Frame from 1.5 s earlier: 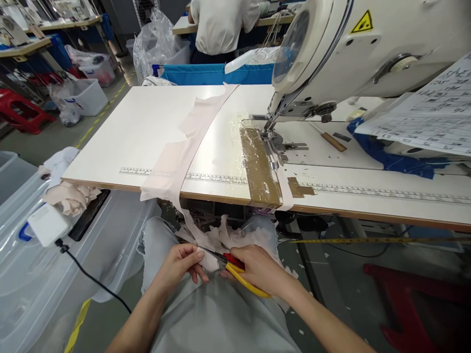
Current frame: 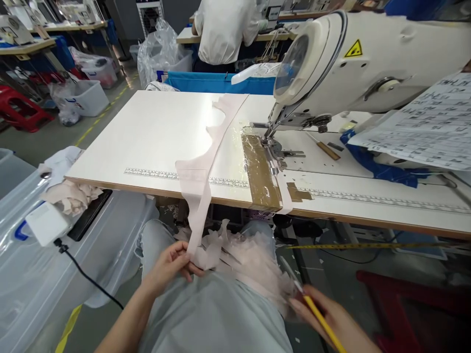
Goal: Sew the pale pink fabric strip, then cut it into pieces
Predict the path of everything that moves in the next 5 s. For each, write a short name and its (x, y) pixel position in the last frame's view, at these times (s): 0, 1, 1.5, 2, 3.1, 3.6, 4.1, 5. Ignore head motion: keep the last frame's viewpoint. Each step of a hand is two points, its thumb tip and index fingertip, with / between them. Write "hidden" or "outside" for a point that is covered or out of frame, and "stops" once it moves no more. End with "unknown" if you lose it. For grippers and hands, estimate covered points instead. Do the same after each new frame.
scissors with yellow and red handles: (309, 302) (230, 267) (226, 265) (249, 277) (241, 267) (236, 268) (232, 267) (312, 284)
pale pink fabric strip: (199, 178) (202, 180) (204, 174) (203, 174) (139, 171) (137, 171) (137, 171) (148, 179)
left hand: (195, 251)/(194, 257) (198, 253)/(198, 261) (200, 252)/(197, 264) (199, 217)/(199, 220) (209, 246)/(207, 253) (208, 246)/(204, 256) (208, 248)/(204, 258) (155, 142)/(153, 133)
right hand: (293, 301)/(300, 306) (218, 273)/(240, 268) (212, 270)/(235, 269) (236, 278)/(257, 281) (226, 272)/(244, 272) (222, 274)/(242, 270) (220, 271)/(239, 270) (283, 276)/(280, 275)

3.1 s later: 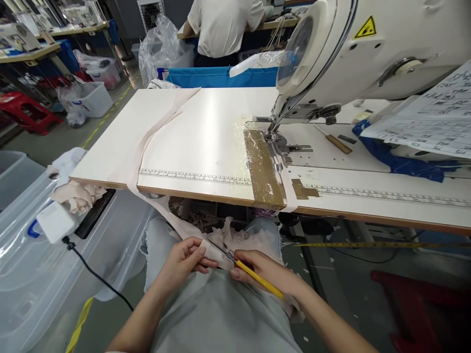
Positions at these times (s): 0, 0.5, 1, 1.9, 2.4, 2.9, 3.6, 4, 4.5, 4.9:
scissors with yellow and red handles: (243, 267) (238, 267) (234, 266) (319, 286) hidden hidden (230, 253) (229, 254) (230, 255) (267, 271)
pale pink fabric strip: (138, 171) (137, 171) (137, 171) (149, 178) (187, 185) (195, 175) (197, 175) (198, 174) (198, 160) (190, 169)
left hand: (210, 246)/(208, 252) (208, 245)/(206, 255) (208, 247)/(206, 256) (155, 141)/(153, 132) (179, 185)/(180, 194) (195, 239)/(196, 243) (196, 241)/(199, 249) (194, 241)/(197, 251) (185, 231)/(187, 229) (180, 217)/(181, 225)
right hand: (227, 271)/(247, 272) (224, 273)/(244, 269) (222, 271)/(241, 269) (287, 277)/(284, 276) unknown

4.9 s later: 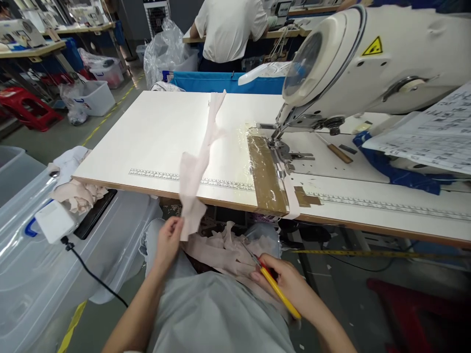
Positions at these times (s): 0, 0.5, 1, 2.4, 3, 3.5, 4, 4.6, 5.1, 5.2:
scissors with yellow and red handles: (269, 278) (267, 280) (251, 276) (245, 274) (336, 330) (325, 324) (315, 319) (234, 270) stops
pale pink fabric strip: (194, 173) (216, 174) (218, 173) (217, 172) (214, 181) (177, 191) (200, 181) stops
left hand: (183, 220)/(183, 228) (211, 258)/(214, 255) (216, 252)/(214, 261) (228, 257)/(222, 265) (225, 158)/(212, 165) (169, 197)/(167, 206) (208, 252)/(205, 258) (199, 255)/(198, 264) (201, 255)/(202, 263) (201, 255)/(202, 263)
right hand: (251, 271)/(271, 279) (249, 275)/(268, 281) (237, 282)/(255, 281) (229, 270)/(245, 271) (302, 316)/(299, 313) unknown

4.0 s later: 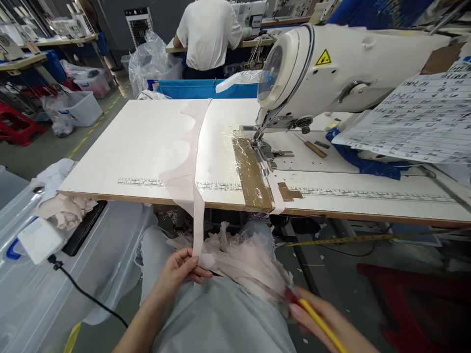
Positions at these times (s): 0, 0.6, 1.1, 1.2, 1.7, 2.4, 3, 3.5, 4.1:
scissors with yellow and red handles: (305, 307) (228, 269) (227, 268) (228, 268) (224, 266) (267, 275) (246, 278) (236, 276) (232, 272)
pale pink fabric strip: (188, 184) (188, 184) (188, 183) (188, 183) (188, 179) (194, 164) (183, 181) stops
left hand: (200, 254)/(199, 261) (192, 258)/(192, 267) (194, 257)/(196, 266) (194, 257)/(196, 266) (193, 257)/(194, 268) (172, 237)/(168, 242) (205, 258)/(204, 270) (202, 255)/(202, 266) (202, 256)/(201, 268)
right hand: (275, 303)/(281, 306) (214, 280)/(234, 270) (215, 274)/(233, 269) (215, 274)/(234, 270) (214, 273)/(230, 269) (246, 271)/(268, 275) (231, 284)/(249, 283) (221, 285)/(243, 279) (220, 279)/(240, 275)

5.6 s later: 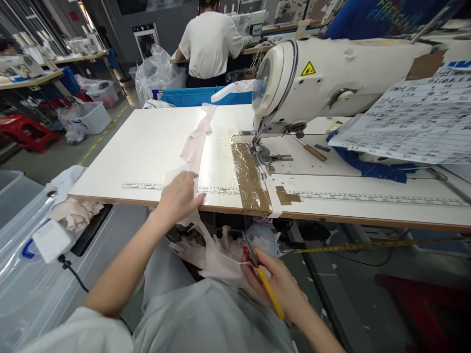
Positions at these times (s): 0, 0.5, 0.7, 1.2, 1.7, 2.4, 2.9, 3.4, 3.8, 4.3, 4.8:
scissors with yellow and red handles: (262, 276) (256, 281) (254, 283) (249, 288) (228, 276) (224, 275) (238, 279) (257, 280) (245, 284) (245, 280) (234, 282)
pale pink fabric strip: (188, 178) (176, 186) (180, 183) (191, 188) (190, 189) (191, 189) (191, 180) (173, 169) (176, 175) stops
left hand: (203, 194)/(199, 185) (171, 172)/(174, 179) (173, 231)/(174, 238) (198, 259)/(198, 269) (194, 262)/(194, 272) (196, 265)/(195, 274) (185, 233)/(182, 223) (177, 258)/(178, 260) (197, 257)/(205, 259) (200, 260)/(200, 273) (200, 257)/(199, 273)

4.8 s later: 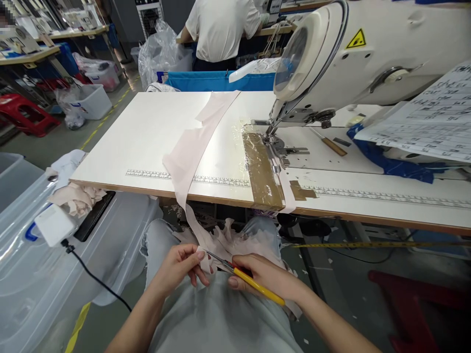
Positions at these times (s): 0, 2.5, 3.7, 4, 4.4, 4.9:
scissors with yellow and red handles: (241, 275) hidden (227, 264) (224, 263) (239, 275) (264, 272)
pale pink fabric strip: (184, 165) (186, 178) (191, 179) (191, 177) (191, 168) (189, 161)
left hand: (207, 250)/(206, 264) (199, 252)/(201, 256) (194, 252)/(196, 264) (194, 251)/(197, 263) (188, 219)/(185, 207) (170, 241)/(168, 241)

